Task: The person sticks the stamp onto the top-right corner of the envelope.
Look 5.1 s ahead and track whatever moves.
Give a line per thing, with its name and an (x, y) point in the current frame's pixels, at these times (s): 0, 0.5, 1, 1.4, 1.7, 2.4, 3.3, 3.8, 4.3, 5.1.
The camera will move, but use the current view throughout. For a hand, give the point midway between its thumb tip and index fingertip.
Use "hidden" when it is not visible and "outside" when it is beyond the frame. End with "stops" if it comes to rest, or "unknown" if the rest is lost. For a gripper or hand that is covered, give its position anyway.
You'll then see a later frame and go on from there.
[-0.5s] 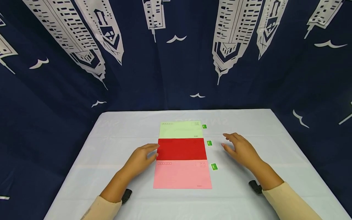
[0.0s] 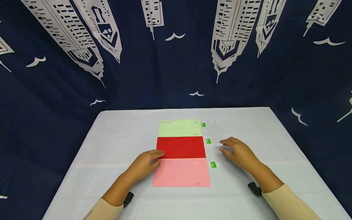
left hand: (166, 158) (171, 167) (172, 174) (173, 176) stops
right hand: (224, 147) (222, 154) (221, 159) (219, 162) (218, 163) (217, 166) (218, 165) (217, 165) (217, 164) (213, 164)

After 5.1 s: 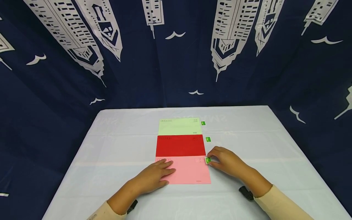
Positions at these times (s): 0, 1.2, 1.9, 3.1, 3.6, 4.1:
green postage stamp: (208, 161) (200, 161) (198, 160) stops
right hand: (213, 162) (205, 162) (203, 161) (201, 161) (201, 162) (201, 158)

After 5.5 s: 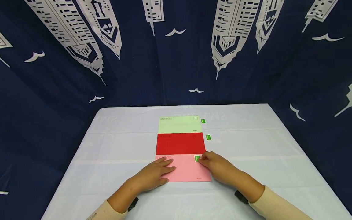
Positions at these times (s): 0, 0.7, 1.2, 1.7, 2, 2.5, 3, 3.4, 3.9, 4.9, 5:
right hand: (205, 163) (206, 164) (206, 164) (205, 162) (203, 161) (203, 160) (202, 160) (201, 159) (201, 159) (202, 156) (203, 156)

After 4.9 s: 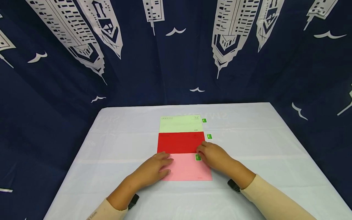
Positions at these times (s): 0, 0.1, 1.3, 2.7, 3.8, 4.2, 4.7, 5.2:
left hand: (175, 166) (174, 164) (175, 149) (177, 148) stops
right hand: (203, 155) (203, 155) (214, 146) (218, 139) (215, 137) stops

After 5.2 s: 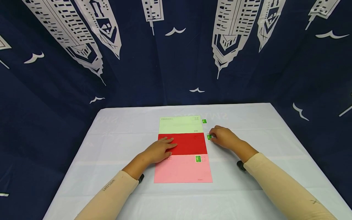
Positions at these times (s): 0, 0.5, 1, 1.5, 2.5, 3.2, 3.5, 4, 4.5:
green postage stamp: (210, 137) (210, 137) (207, 136) (204, 136) (199, 136) (197, 136) stops
right hand: (215, 138) (215, 138) (213, 137) (209, 136) (204, 137) (201, 136) stops

